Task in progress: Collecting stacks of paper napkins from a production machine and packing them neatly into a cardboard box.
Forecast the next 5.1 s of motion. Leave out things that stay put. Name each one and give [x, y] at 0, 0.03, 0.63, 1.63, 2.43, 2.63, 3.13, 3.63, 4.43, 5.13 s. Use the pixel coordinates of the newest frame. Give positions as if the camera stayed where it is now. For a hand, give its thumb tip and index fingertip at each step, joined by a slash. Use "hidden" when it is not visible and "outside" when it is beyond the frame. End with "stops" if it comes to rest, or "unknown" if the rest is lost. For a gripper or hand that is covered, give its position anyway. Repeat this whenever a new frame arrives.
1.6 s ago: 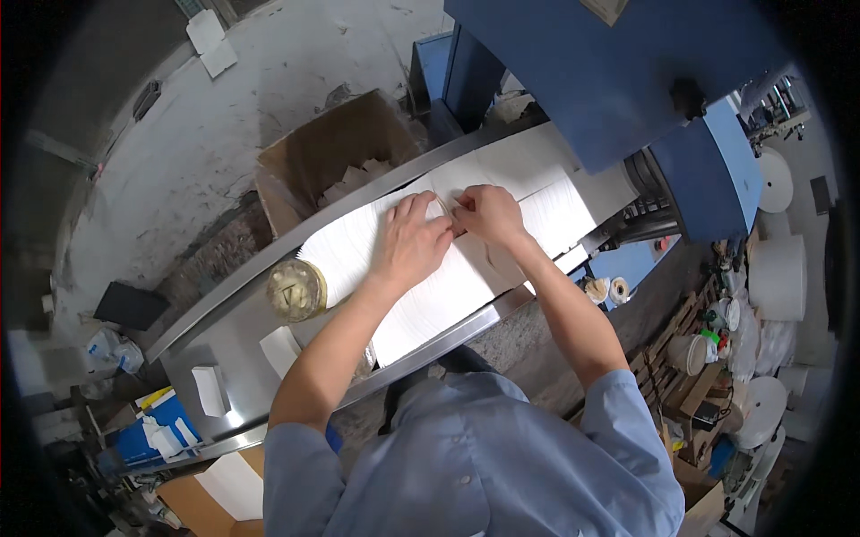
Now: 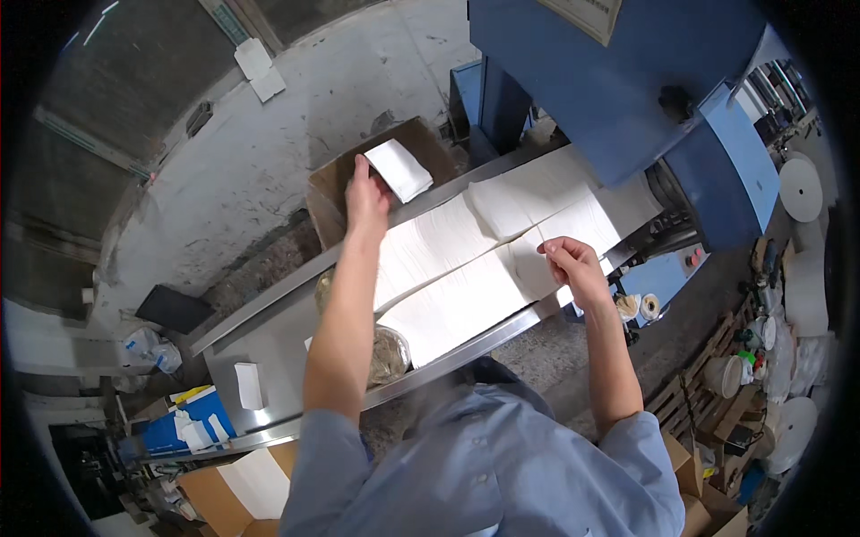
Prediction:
yellowish tape-wrapped round weight: [325, 290] [325, 290] [325, 290] [325, 290] [325, 290] [325, 290] [325, 290] [344, 293] stops
loose white napkin sheets: hidden hidden hidden [546, 252] hidden hidden hidden [542, 277] [363, 189] hidden
left hand: [371, 159]/[382, 164] [362, 157]/[369, 168] [453, 249]/[439, 226] [494, 240]/[494, 231] [473, 251]/[468, 243] [472, 253]/[467, 242] [456, 264]/[452, 247] [340, 290]/[320, 276] [334, 162]/[323, 159] [334, 353]/[321, 359]
right hand: [549, 242]/[542, 252] [552, 244]/[545, 253] [500, 227]/[511, 218] [563, 193]/[568, 196] [486, 232]/[502, 220] [483, 234]/[499, 220] [477, 238]/[487, 230] [545, 203]/[542, 213] [487, 317]/[490, 300] [462, 367]/[458, 357]

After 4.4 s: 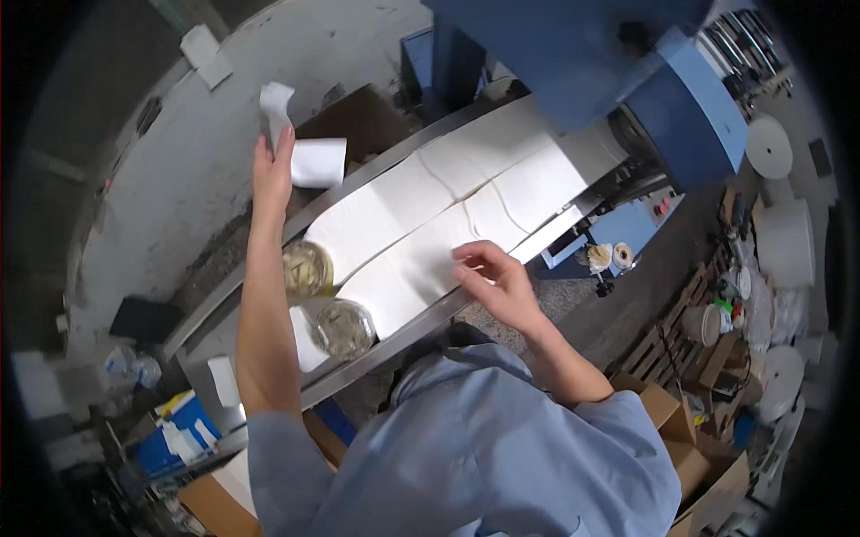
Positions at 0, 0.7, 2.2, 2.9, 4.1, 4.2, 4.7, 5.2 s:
small stack of white napkins: [224, 381] [224, 381] [224, 381] [224, 381] [240, 369] [239, 370] [245, 369] [230, 374]
thin stack of white napkins: [206, 434] [206, 434] [219, 427] [175, 405] [260, 382] [261, 381] [226, 378] [248, 365]
left hand: [281, 134]/[271, 134] [304, 335]/[292, 344] [224, 427]/[217, 433] [189, 395]/[191, 383] [247, 377]/[239, 379] [246, 379]/[241, 378] [251, 376]/[241, 368] [229, 378]/[233, 369]
right hand: [456, 272]/[456, 255] [437, 329]/[431, 319] [367, 404]/[368, 399] [248, 411]/[236, 382] [294, 372]/[298, 370] [294, 371]/[299, 367] [273, 371]/[266, 357] [284, 373]/[276, 362]

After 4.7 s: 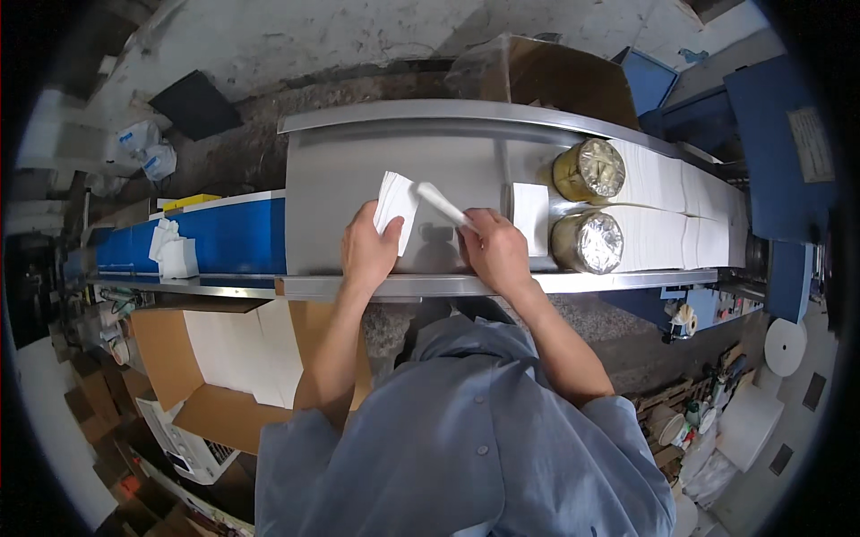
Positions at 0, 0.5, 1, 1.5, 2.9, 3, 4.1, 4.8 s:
small stack of white napkins: [396, 209] [412, 204] [416, 202] [418, 204] [464, 245] [461, 243] [406, 192] [416, 194]
thin stack of white napkins: [445, 207] [470, 210] [477, 210] [479, 212] [477, 250] [473, 248] [407, 189] [417, 191]
left hand: [398, 222]/[382, 205] [405, 207]/[407, 200] [403, 208]/[407, 196] [409, 210]/[411, 198] [453, 244]/[456, 234] [455, 248]/[455, 233] [394, 208]/[384, 167] [388, 200]/[370, 162]
right hand: [464, 233]/[469, 214] [460, 243]/[457, 225] [471, 232]/[465, 215] [466, 243]/[460, 223] [486, 237]/[469, 214] [491, 234]/[472, 206] [427, 207]/[430, 155] [430, 204]/[436, 186]

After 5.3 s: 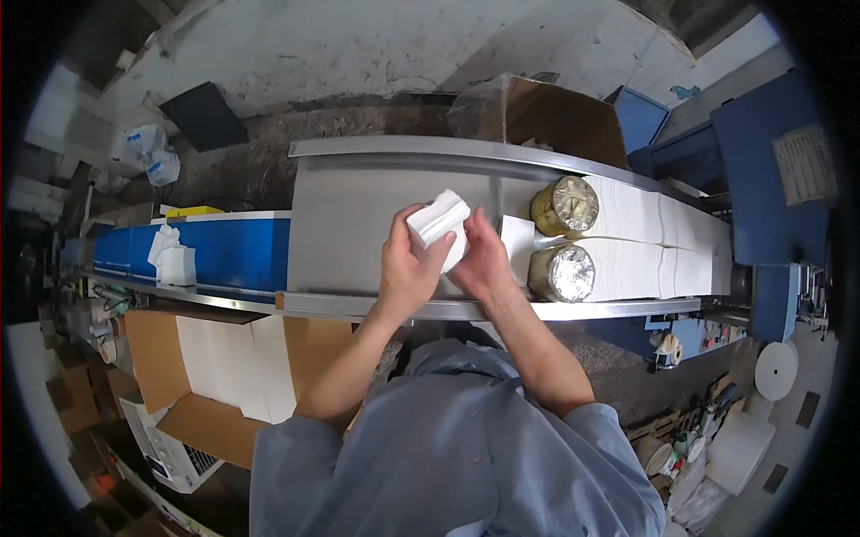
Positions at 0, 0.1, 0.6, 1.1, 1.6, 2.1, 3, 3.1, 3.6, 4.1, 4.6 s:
small stack of white napkins: [438, 226] [441, 229] [445, 238] [441, 240] [442, 247] [443, 251] [441, 252] [443, 256] [448, 273] [430, 254] [420, 249]
thin stack of white napkins: [438, 220] [442, 224] [445, 235] [442, 238] [443, 245] [446, 248] [447, 246] [450, 246] [486, 215] [463, 242] [455, 241]
left hand: [448, 235]/[430, 205] [449, 241]/[430, 209] [449, 246]/[432, 216] [445, 253]/[435, 219] [442, 257]/[436, 224] [441, 255]/[434, 221] [448, 262]/[444, 229] [449, 266]/[445, 236] [454, 264]/[456, 235] [424, 238]/[440, 222] [434, 237]/[431, 219]
right hand: [443, 229]/[439, 211] [480, 206]/[438, 207] [485, 218]/[455, 202] [455, 260]/[446, 239] [457, 267]/[450, 250] [461, 270]/[461, 255] [461, 265]/[455, 247] [463, 268]/[459, 249] [505, 209]/[508, 206] [484, 288]/[469, 283] [494, 259]/[491, 231]

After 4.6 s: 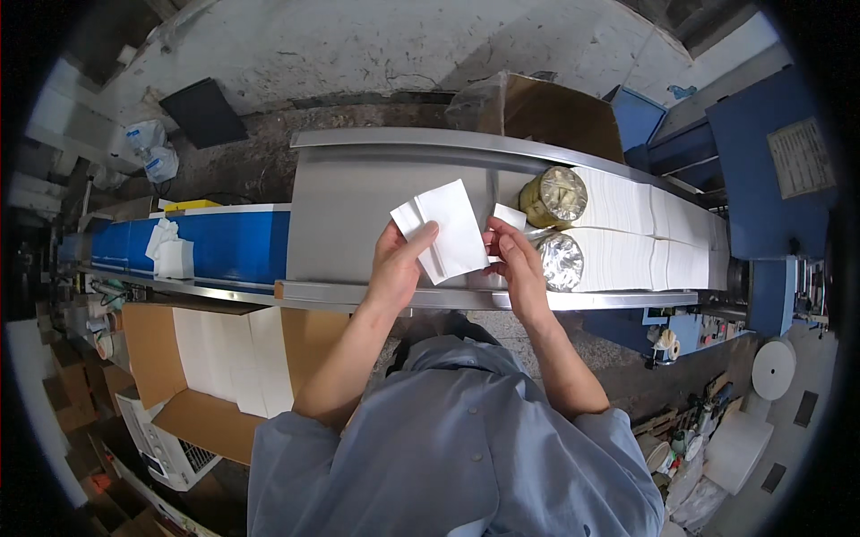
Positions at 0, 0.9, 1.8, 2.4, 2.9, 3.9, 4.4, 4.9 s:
small stack of white napkins: [417, 238] [434, 250] [414, 234] [423, 241] [441, 277] [516, 235] [528, 241] [539, 233]
thin stack of white napkins: [451, 230] [453, 236] [415, 227] [423, 234] [439, 272] [517, 232] [530, 237] [541, 228]
left hand: [431, 225]/[428, 208] [415, 216]/[435, 206] [398, 246]/[386, 214] [403, 250]/[401, 215] [395, 235]/[429, 254] [517, 241]/[505, 210] [518, 245]/[520, 216] [508, 239]/[518, 197]
right hand: [490, 248]/[488, 221] [478, 249]/[476, 234] [443, 244]/[445, 222] [440, 253]/[441, 218] [464, 269]/[462, 250] [517, 237]/[510, 219] [544, 240]/[544, 219] [543, 254]/[547, 241]

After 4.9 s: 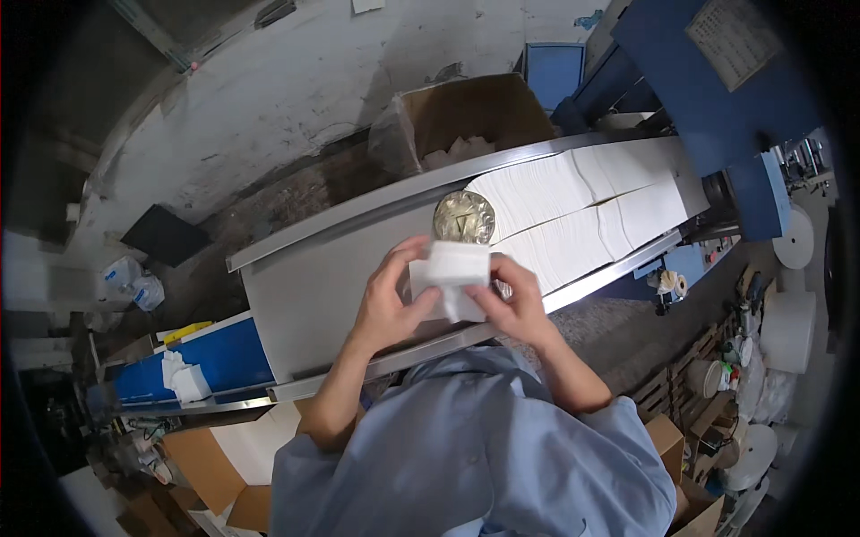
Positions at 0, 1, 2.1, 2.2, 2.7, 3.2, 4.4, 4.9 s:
yellowish tape-wrapped round weight: [464, 220] [387, 230] [363, 241] stops
small stack of white napkins: [421, 283] [421, 283] [421, 283] [421, 283] [421, 283] [421, 283] [403, 316] [376, 327]
small stack of white napkins: [458, 273] [477, 197] [429, 216] [426, 220] [433, 220] stops
thin stack of white napkins: [458, 267] [481, 189] [440, 209] [439, 213] [445, 211] [440, 211] hidden hidden
left hand: [431, 290]/[424, 247] [406, 259]/[387, 201] [434, 224]/[416, 215] [432, 234]/[412, 215] [451, 213]/[432, 214] [428, 267]/[412, 248] [417, 307]/[395, 283] [408, 313]/[376, 279]
right hand: [475, 287]/[475, 272] [484, 177]/[476, 183] [441, 227]/[454, 212] [441, 231]/[452, 211] [469, 231]/[468, 216] [448, 248]/[449, 244] [464, 261]/[466, 251] [420, 307]/[420, 265]

